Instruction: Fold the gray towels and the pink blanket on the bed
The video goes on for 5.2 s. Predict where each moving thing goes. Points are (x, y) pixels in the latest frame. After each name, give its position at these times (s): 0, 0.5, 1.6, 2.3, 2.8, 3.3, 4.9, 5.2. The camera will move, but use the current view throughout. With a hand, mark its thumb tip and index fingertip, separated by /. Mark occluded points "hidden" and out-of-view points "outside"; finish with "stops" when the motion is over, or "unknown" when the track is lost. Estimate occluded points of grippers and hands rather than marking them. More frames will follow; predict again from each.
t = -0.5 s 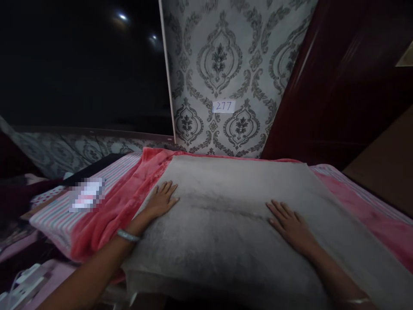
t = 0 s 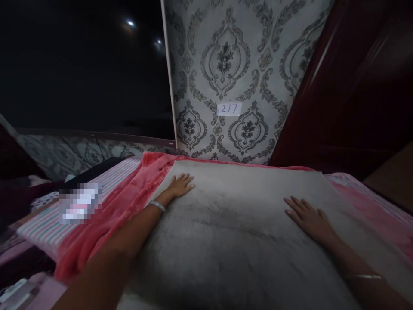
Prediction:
gray towel: (248, 228) (253, 225) (245, 229) (251, 233) (261, 233) (258, 230) (255, 245) (256, 247)
left hand: (191, 185)/(191, 177) (188, 168)/(182, 164) unknown
right hand: (290, 211)/(285, 200) (298, 189)/(304, 185) (309, 198)/(308, 192) (359, 260)/(359, 245) (362, 264)/(358, 247) (361, 284)/(351, 249) outside outside

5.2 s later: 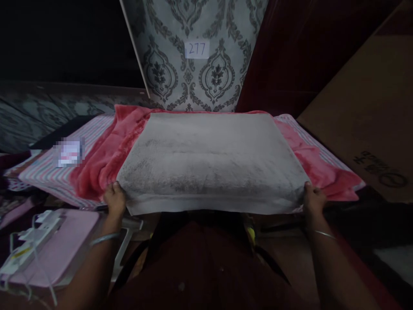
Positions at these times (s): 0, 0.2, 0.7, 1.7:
left hand: (116, 183)/(120, 188) (113, 183)/(118, 185) (117, 190)/(125, 192) (110, 186)/(111, 184)
right hand: (306, 183)/(302, 186) (309, 184)/(308, 188) (303, 190)/(297, 196) (307, 189)/(312, 187)

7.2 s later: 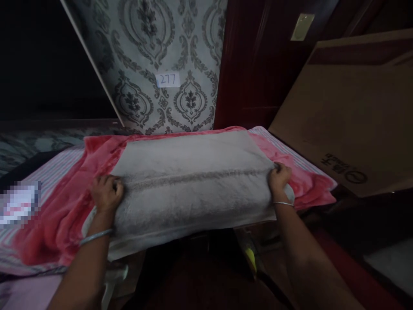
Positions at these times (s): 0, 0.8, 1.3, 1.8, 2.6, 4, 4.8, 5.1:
left hand: (121, 183)/(121, 182) (158, 185)/(159, 183) (155, 183)/(157, 184) (180, 182)/(181, 179) (179, 178)/(180, 179) (131, 190)/(133, 188) (110, 193)/(107, 185) (106, 194)/(109, 192)
right hand: (275, 170)/(275, 163) (221, 175)/(217, 173) (223, 174)/(220, 174) (199, 177)/(197, 175) (225, 173)/(222, 171) (271, 172)/(267, 172) stops

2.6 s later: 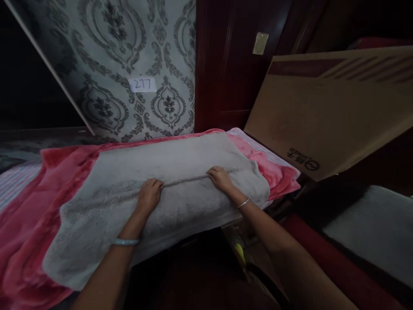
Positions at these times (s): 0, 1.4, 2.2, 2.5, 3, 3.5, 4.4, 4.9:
gray towel: (177, 184) (183, 186) (182, 187) (182, 187) (180, 187) (181, 187) (181, 197) (182, 193)
left hand: (161, 186)/(162, 187) (105, 207)/(108, 204) (78, 215)/(73, 206) (72, 217)/(76, 214) (68, 215)/(74, 214) (95, 209)/(98, 207) (37, 226)/(44, 224) unknown
right hand: (208, 176)/(204, 175) (248, 170)/(245, 170) (248, 170)/(245, 170) (247, 170)/(245, 170) (248, 170)/(247, 169) (244, 171)/(240, 169) (270, 168)/(267, 166) (324, 153)/(319, 143)

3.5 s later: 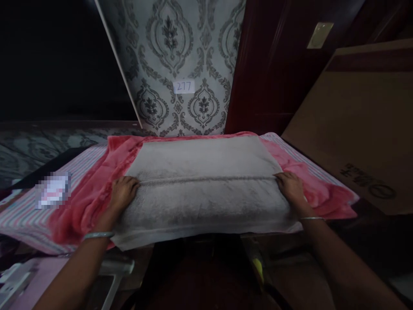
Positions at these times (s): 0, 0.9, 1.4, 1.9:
gray towel: (206, 182) (207, 190) (207, 187) (205, 161)
left hand: (138, 185)/(139, 184) (106, 187)/(109, 187) unknown
right hand: (277, 178)/(272, 176) (314, 180)/(310, 178) (410, 172)/(403, 158) (304, 110)/(305, 106)

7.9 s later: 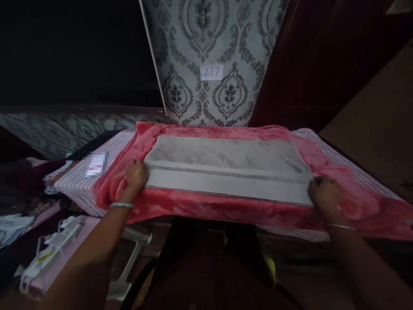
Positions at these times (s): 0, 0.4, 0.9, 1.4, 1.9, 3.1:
gray towel: (226, 168) (225, 167) (223, 165) (221, 168) (221, 168) (216, 172)
left hand: (146, 166)/(144, 165) (158, 168)/(155, 164) (174, 166)/(174, 157) (180, 158)/(180, 150) (180, 147)/(175, 142) (170, 135)/(167, 133)
right hand: (312, 179)/(315, 179) (288, 178)/(291, 177) (273, 171)/(274, 165) (260, 164)/(260, 157) (269, 155)/(269, 151) (276, 145)/(279, 141)

